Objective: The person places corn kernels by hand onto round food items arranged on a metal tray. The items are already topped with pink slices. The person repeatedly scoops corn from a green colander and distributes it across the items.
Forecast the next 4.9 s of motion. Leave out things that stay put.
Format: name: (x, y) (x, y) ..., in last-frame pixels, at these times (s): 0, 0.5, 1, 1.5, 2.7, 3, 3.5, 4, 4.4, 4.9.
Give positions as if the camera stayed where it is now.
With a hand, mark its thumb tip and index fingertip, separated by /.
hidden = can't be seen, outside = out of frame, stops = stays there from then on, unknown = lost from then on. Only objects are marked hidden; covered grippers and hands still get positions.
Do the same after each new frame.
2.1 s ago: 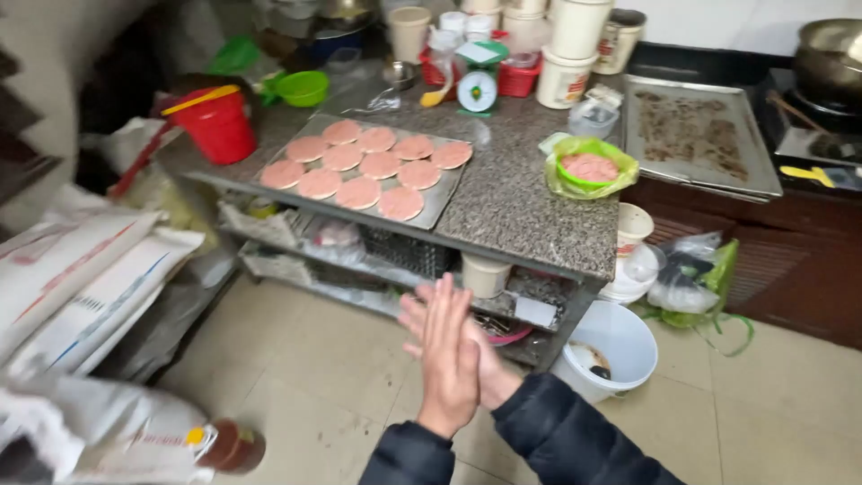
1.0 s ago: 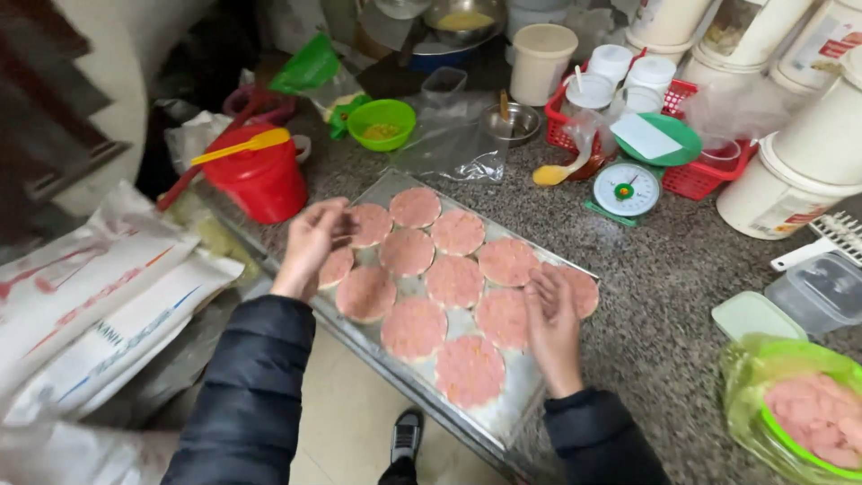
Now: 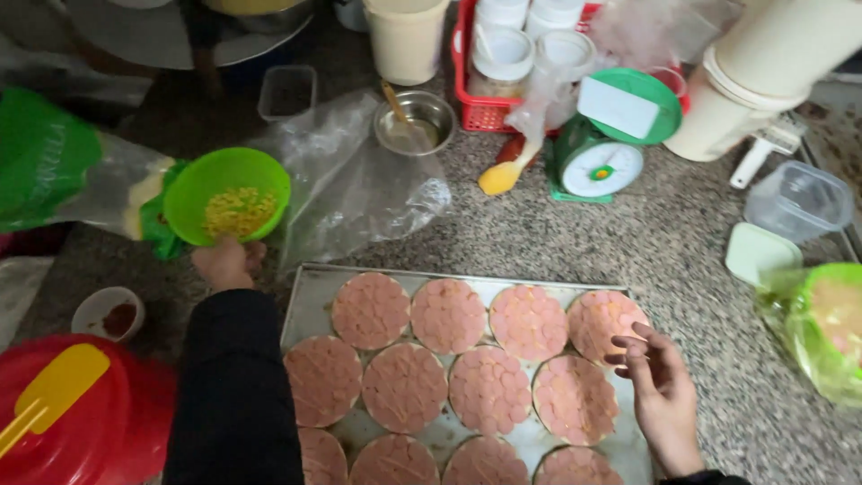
green colander of corn: (228, 197) (459, 169) (763, 458) (768, 459) (759, 453) stops
handful of corn kernels: hidden hidden hidden hidden (754, 433) (742, 423) (582, 392) (400, 319) (379, 306) (382, 302)
left hand: (225, 237)/(231, 237) (407, 231)/(405, 214) (697, 458)/(674, 439) (704, 455)/(674, 438) (720, 441)/(674, 398) (719, 441)/(670, 406) (610, 432)/(604, 389) (408, 332)/(393, 306) (374, 302)/(379, 290) (371, 295)/(382, 289)
right hand: (636, 350)/(634, 330) (738, 390)/(720, 370) outside/(842, 436) (699, 451)/(692, 420) (750, 405)/(740, 423) (739, 410)/(729, 419) (571, 362)/(572, 379) (398, 300)/(408, 304) (376, 302)/(376, 302) (390, 294)/(385, 288)

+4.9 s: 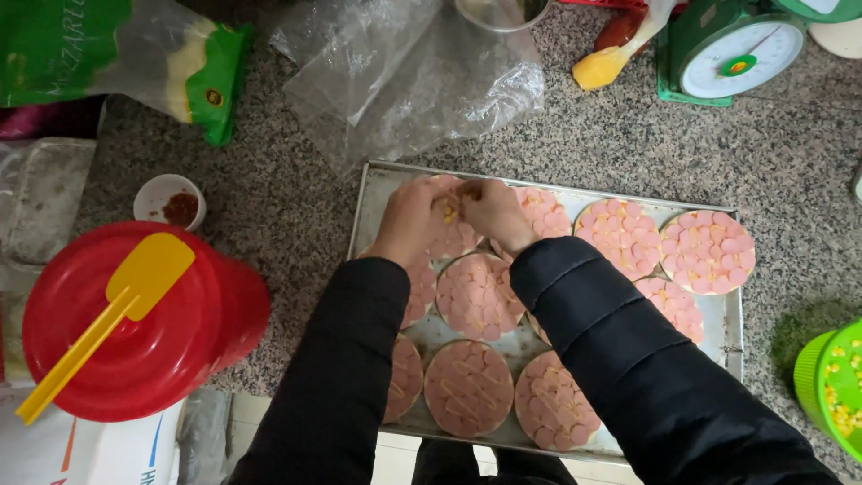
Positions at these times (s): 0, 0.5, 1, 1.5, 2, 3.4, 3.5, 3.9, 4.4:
left hand: (448, 199)/(459, 193) (438, 214)/(446, 211) (438, 204)/(442, 209) (453, 192)/(454, 191) (443, 181)/(448, 176) (417, 206)/(425, 194) (421, 219)/(422, 200) (430, 223)/(424, 198) (498, 216)/(500, 202)
right hand: (460, 199)/(452, 192) (451, 216)/(447, 207) (463, 195)/(458, 189) (465, 196)/(459, 188) (460, 197)/(455, 189) (457, 211)/(453, 212) (463, 204)/(459, 206) (515, 209)/(502, 217) (690, 280)/(665, 283)

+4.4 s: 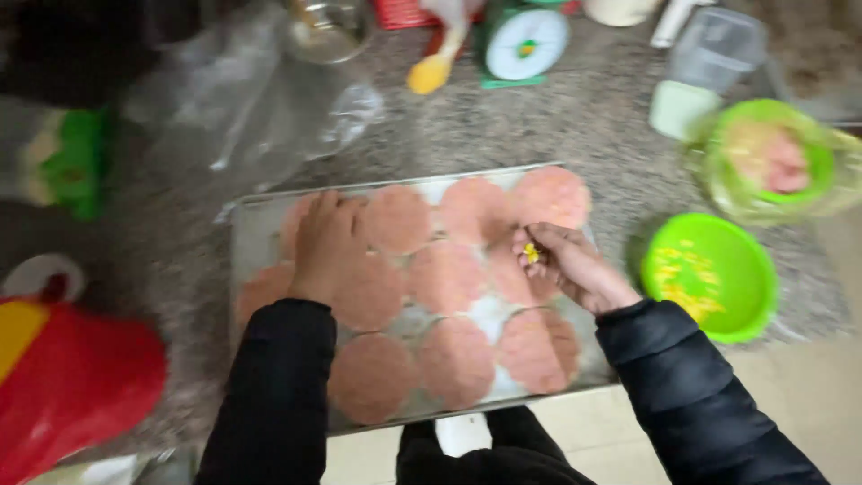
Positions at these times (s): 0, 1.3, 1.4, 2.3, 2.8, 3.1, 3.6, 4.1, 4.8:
green colander of corn: (708, 278) (690, 277) (689, 277) (700, 274) stops
handful of corn kernels: hidden hidden hidden (659, 253) (429, 225) (397, 219) (395, 214) (404, 216) (393, 215)
left hand: (361, 220)/(363, 208) (631, 276)/(617, 247) (631, 276)/(617, 249) (633, 257)/(621, 234) (422, 229)/(421, 213) (400, 221)/(405, 217) (395, 193)/(399, 195) (408, 208)/(409, 209) (379, 212)/(382, 213)
right hand: (531, 228)/(517, 238) (616, 288)/(623, 283) (619, 283)/(626, 286) (648, 217)/(646, 244) (418, 211)/(415, 218) (401, 222)/(402, 217) (404, 203)/(397, 202) (413, 217)/(403, 215) (407, 211)/(403, 210)

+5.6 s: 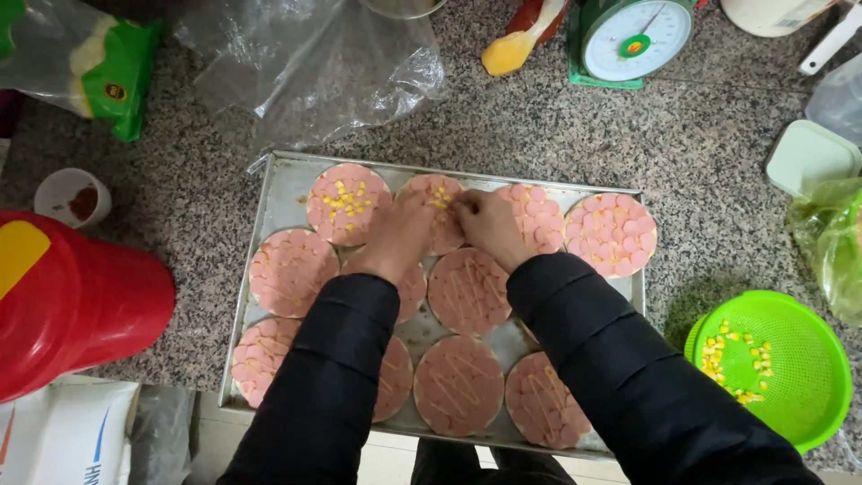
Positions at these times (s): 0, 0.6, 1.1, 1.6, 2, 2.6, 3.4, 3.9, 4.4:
left hand: (427, 227)/(429, 218) (418, 221)/(429, 213) (422, 231)/(441, 202) (412, 232)/(429, 212) (416, 222)/(431, 210) (420, 230)/(419, 218) (428, 202)/(422, 204) (513, 224)/(504, 225) (508, 208)/(504, 213)
right hand: (455, 205)/(452, 201) (450, 210)/(451, 205) (462, 212)/(453, 206) (452, 220)/(446, 216) (438, 229)/(427, 218) (491, 211)/(479, 214) (509, 225)/(496, 223) (524, 222)/(521, 213) (530, 215)/(521, 202)

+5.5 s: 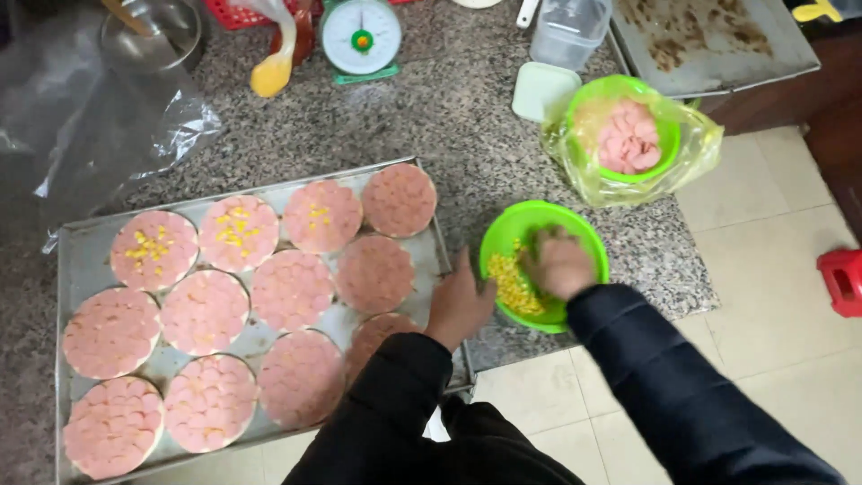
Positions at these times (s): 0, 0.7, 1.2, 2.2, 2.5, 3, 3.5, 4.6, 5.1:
handful of corn kernels: hidden hidden (533, 256) (321, 212) (322, 204) (316, 208) stops
left hand: (492, 281)/(464, 250) (474, 269)/(462, 248) (467, 250)/(452, 232) (319, 212)/(332, 213) (326, 182)/(338, 186) (306, 188)/(319, 186) (307, 193)/(314, 193) (291, 209)/(304, 199) (328, 175)/(345, 176)
right hand: (519, 256)/(538, 241) (505, 255)/(510, 274) (522, 233)/(519, 250) (343, 210)/(345, 209) (348, 197)/(339, 198) (338, 202)/(342, 204) (348, 199)/(355, 199) (363, 195)/(365, 196) (388, 189)/(383, 195)

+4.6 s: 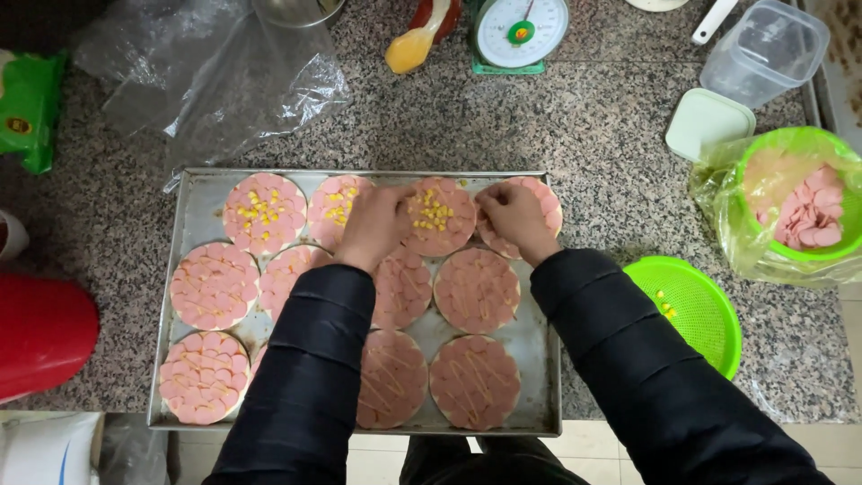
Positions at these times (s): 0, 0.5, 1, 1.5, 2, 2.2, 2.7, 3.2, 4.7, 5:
green colander of corn: (677, 321) (677, 321) (677, 321) (677, 321) (677, 321) (677, 321) (679, 344) (689, 333) (661, 322) (661, 322)
handful of corn kernels: hidden hidden hidden hidden hidden hidden hidden hidden (650, 306) (610, 267)
left hand: (404, 203)/(417, 193) (448, 174)/(463, 178) (457, 184)/(464, 198) (468, 192)/(457, 192) (649, 318)/(640, 315) (614, 301)/(618, 283) (594, 325)/(582, 283) (604, 321)/(597, 280) (589, 291)/(582, 272) (626, 283)/(621, 251)
right hand: (478, 202)/(476, 202) (509, 204)/(499, 208) (595, 192)/(576, 198) (671, 250)/(651, 253) (666, 308)/(658, 297) (653, 296)/(644, 282) (593, 331)/(585, 318) (604, 335)/(619, 333) (646, 286)/(643, 309) (618, 238)/(592, 247)

